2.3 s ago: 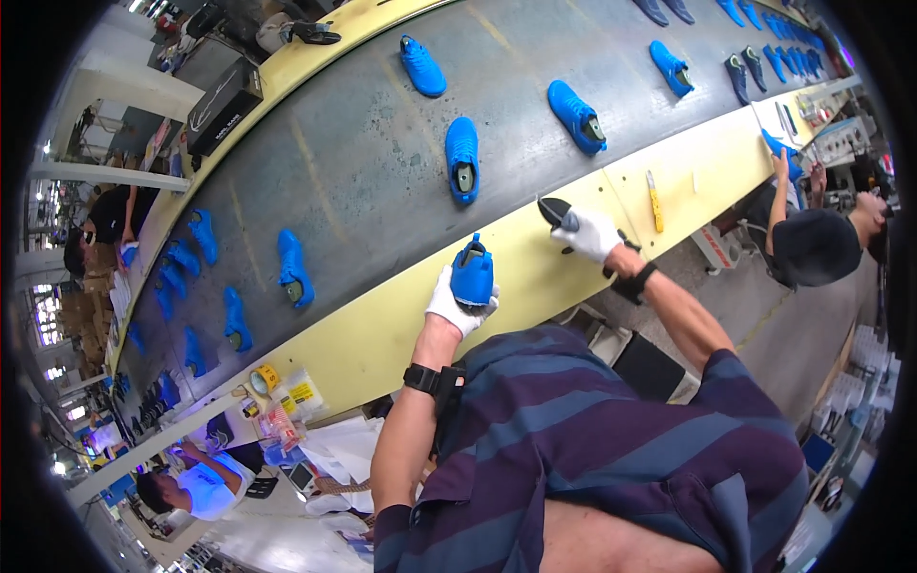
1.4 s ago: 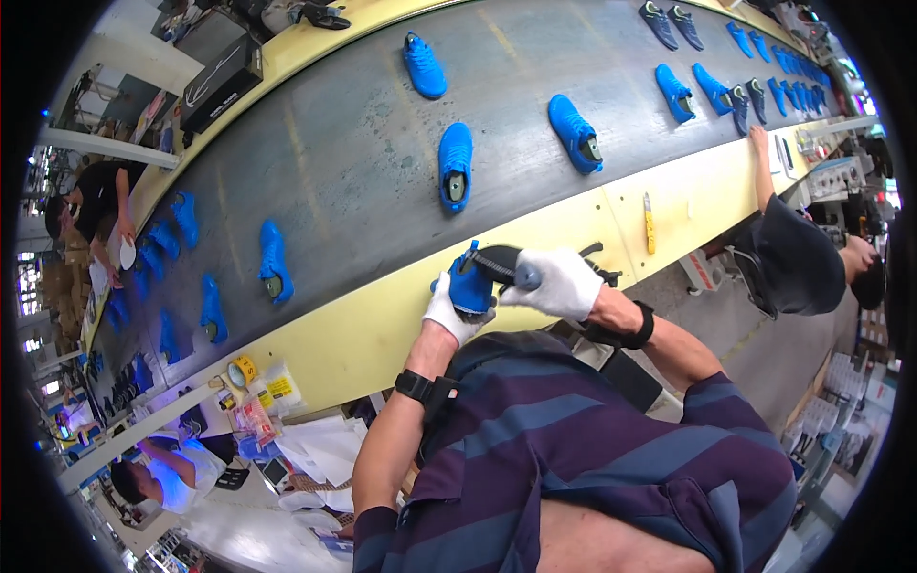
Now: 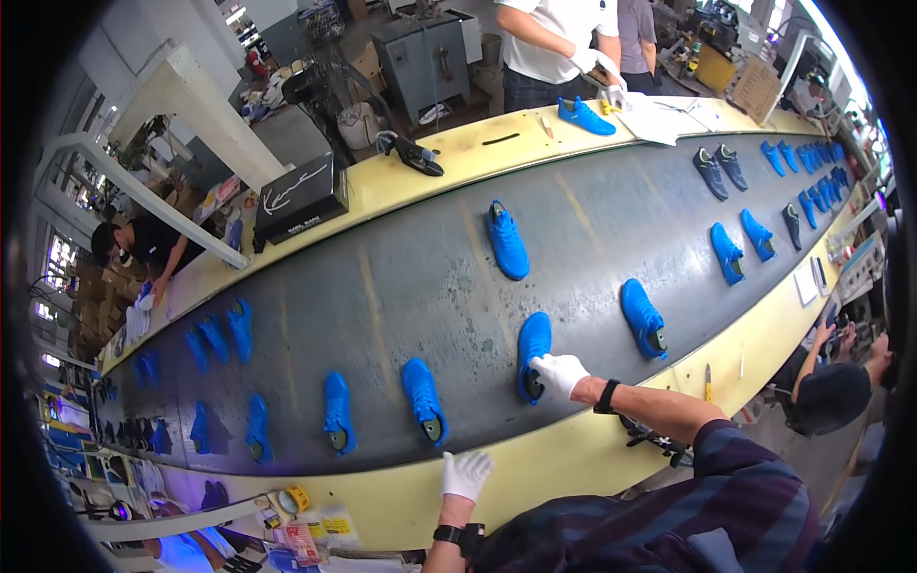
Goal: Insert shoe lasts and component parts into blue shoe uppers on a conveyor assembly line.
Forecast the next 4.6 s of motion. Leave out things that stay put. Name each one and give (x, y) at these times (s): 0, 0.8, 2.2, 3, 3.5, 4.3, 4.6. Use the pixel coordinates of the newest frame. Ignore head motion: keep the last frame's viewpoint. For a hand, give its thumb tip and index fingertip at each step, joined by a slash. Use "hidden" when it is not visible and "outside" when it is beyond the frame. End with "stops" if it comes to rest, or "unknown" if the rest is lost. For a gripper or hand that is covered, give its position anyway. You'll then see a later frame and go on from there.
blue sneaker with last inside: (533, 357) (539, 359) (565, 430) (563, 428) (568, 439) (567, 434) (563, 431)
left hand: (440, 453)/(473, 447) (493, 460)/(503, 459) (559, 467)/(534, 452) (543, 454)/(529, 448) (564, 468)/(532, 455) (578, 464)/(543, 453) (569, 465)/(541, 447)
right hand: (542, 376)/(539, 368) (536, 377)/(535, 371) (549, 468)/(545, 459) (546, 466)/(545, 459) (567, 495)/(564, 487) (582, 458)/(580, 447) (585, 449)/(580, 441)

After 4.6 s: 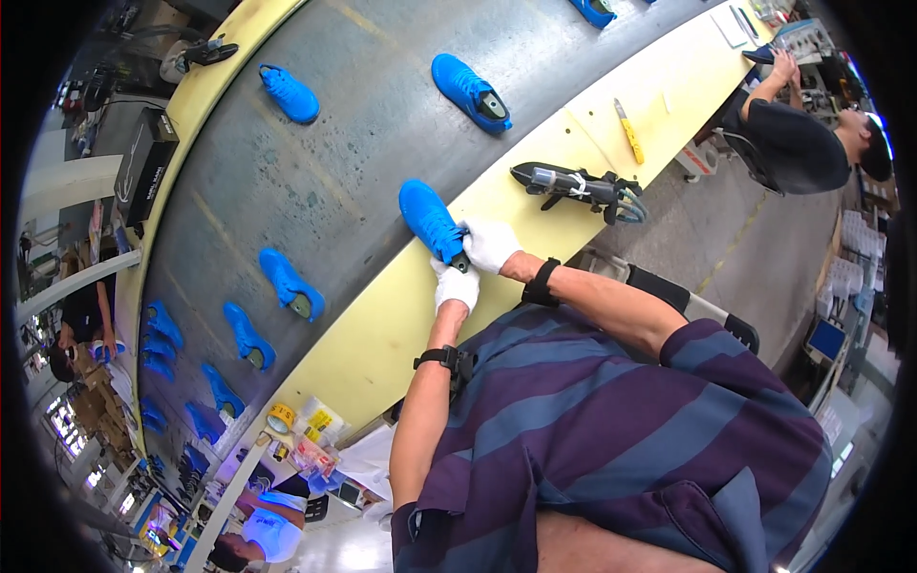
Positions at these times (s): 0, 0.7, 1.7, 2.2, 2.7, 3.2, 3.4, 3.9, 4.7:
blue sneaker with last inside: (434, 223) (433, 229) (434, 232) (421, 217) (423, 202) (428, 206) (438, 211) (449, 267) (413, 221)
left hand: (470, 259)/(435, 248) (454, 262)/(456, 246) (461, 307)/(459, 279) (446, 251)/(439, 248) (459, 212)/(448, 224) (474, 193)/(460, 200) (470, 180)/(454, 185) (481, 184)/(463, 181) (484, 176)/(468, 169)
right hand: (465, 236)/(458, 229) (461, 240)/(461, 238) (467, 245)/(462, 238) (423, 261)/(428, 257) (424, 254)/(419, 250) (429, 260)/(421, 255) (422, 266)/(414, 260) (413, 273)/(406, 262) (484, 270)/(459, 222)

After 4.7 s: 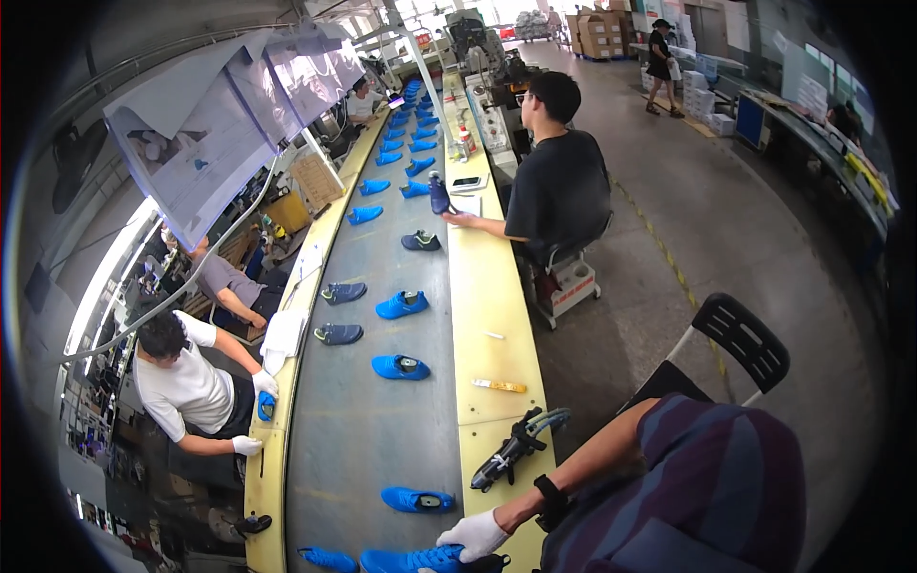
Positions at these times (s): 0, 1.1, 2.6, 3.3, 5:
blue sneaker with last inside: (423, 560) (419, 568) outside outside outside
left hand: (438, 515)/(434, 515) (450, 539)/(449, 540) outside outside outside/(456, 559)
right hand: (463, 555)/(439, 546) (462, 565)/(436, 557) outside/(434, 567) outside outside

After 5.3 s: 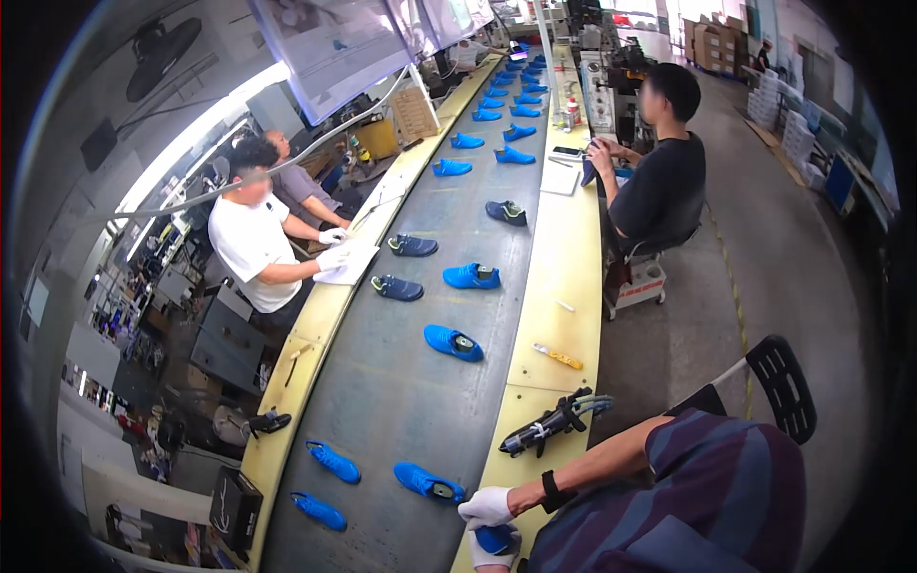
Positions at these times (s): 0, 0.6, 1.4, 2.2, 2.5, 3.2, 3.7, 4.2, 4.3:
blue sneaker with last inside: (494, 537) (492, 526) (485, 519) (423, 563) (373, 556) (370, 564) stops
blue sneaker with last inside: (428, 484) (428, 484) (428, 484) (428, 484) (428, 484) (378, 491) (413, 493) (432, 522) (432, 522)
black handheld tool with hoses: (550, 424) (552, 422) (503, 475) (536, 436) (539, 431) (538, 430) (536, 425) stops
left hand: (477, 523)/(491, 511) (471, 519)/(487, 512) (474, 518)/(490, 501) outside/(437, 556) outside/(407, 565) (441, 497)/(412, 513) (452, 508)/(444, 508) (503, 527)/(473, 532) (505, 526)/(473, 529)
right hand: (471, 528)/(472, 518) (510, 454)/(518, 447) (482, 504)/(494, 485) (509, 453)/(511, 444) (503, 443)/(513, 429) (496, 445)/(509, 433) (496, 442)/(500, 430) (503, 438)/(506, 425) (502, 434)/(501, 418)

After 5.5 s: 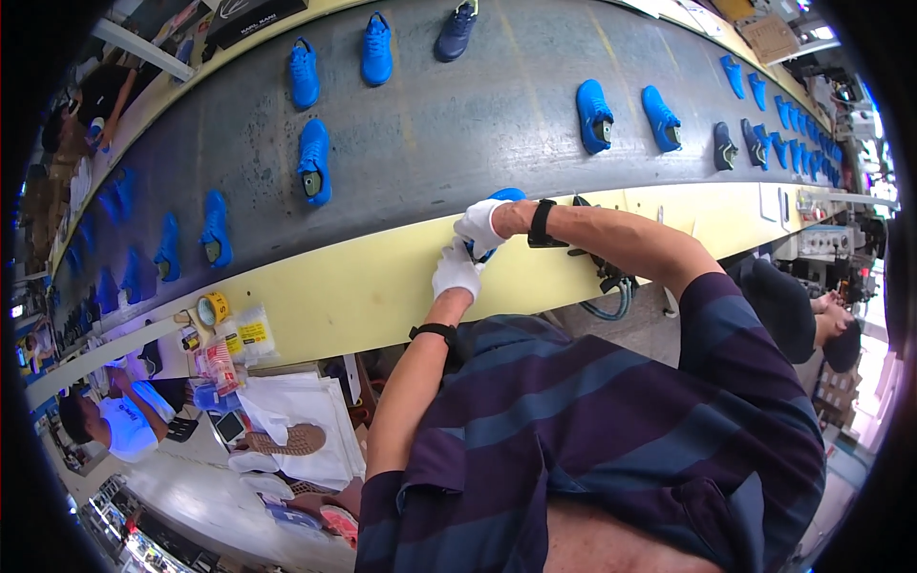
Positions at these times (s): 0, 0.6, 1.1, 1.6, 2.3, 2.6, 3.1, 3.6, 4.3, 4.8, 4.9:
blue sneaker with last inside: (493, 221) (493, 218) (498, 221) (500, 219) (504, 217) (504, 217) (508, 216) (496, 227) (500, 228) (505, 230) (509, 240)
left hand: (480, 266)/(458, 244) (481, 263)/(460, 248) (482, 262)/(463, 246) (483, 262)/(462, 245) (501, 248)/(468, 233) (499, 254)/(469, 230) (502, 251)/(474, 233) (479, 264)/(467, 251) (485, 267)/(458, 252) (485, 267)/(473, 263) (475, 254)/(476, 262)
right hand: (480, 257)/(474, 238) (481, 260)/(485, 250) (486, 257)/(492, 254) (499, 254)/(503, 244) (502, 247)/(506, 245) (502, 251)/(507, 250) (506, 248)/(508, 246) (476, 261)/(473, 255) (492, 267)/(491, 261) (493, 258)/(495, 254) (491, 252)/(494, 247)

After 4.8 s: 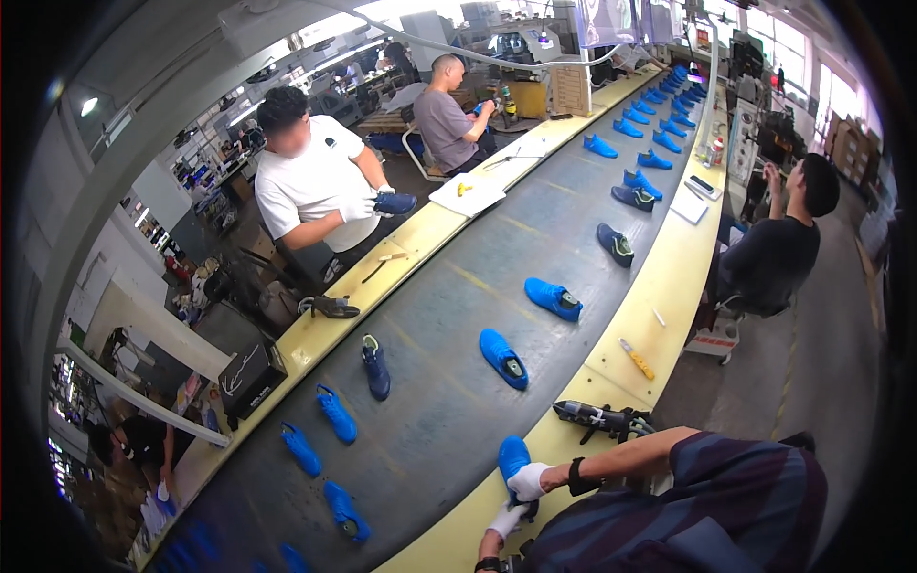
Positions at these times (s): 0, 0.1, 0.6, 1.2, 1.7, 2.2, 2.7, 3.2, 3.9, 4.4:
blue sneaker with last inside: (519, 473) (524, 478) (490, 476) (492, 503) (502, 509) (506, 501) (487, 499) (485, 513) (493, 507) (522, 484)
left hand: (528, 502)/(522, 503) (512, 501)/(522, 502) (460, 460)/(488, 447) (440, 476)/(476, 455) (462, 482)/(487, 466) (476, 496)/(519, 486) (444, 491)/(506, 475) (442, 500)/(494, 487) (452, 487)/(509, 493) (533, 513)/(508, 496)
right hand: (523, 497)/(524, 492) (517, 495)/(518, 489) (514, 498)/(512, 486) (542, 527)/(535, 526) (546, 542)/(544, 533) (547, 547)/(544, 538) (555, 535)/(553, 526) (553, 530)/(551, 521) (528, 480)/(521, 464) (504, 440)/(504, 442)

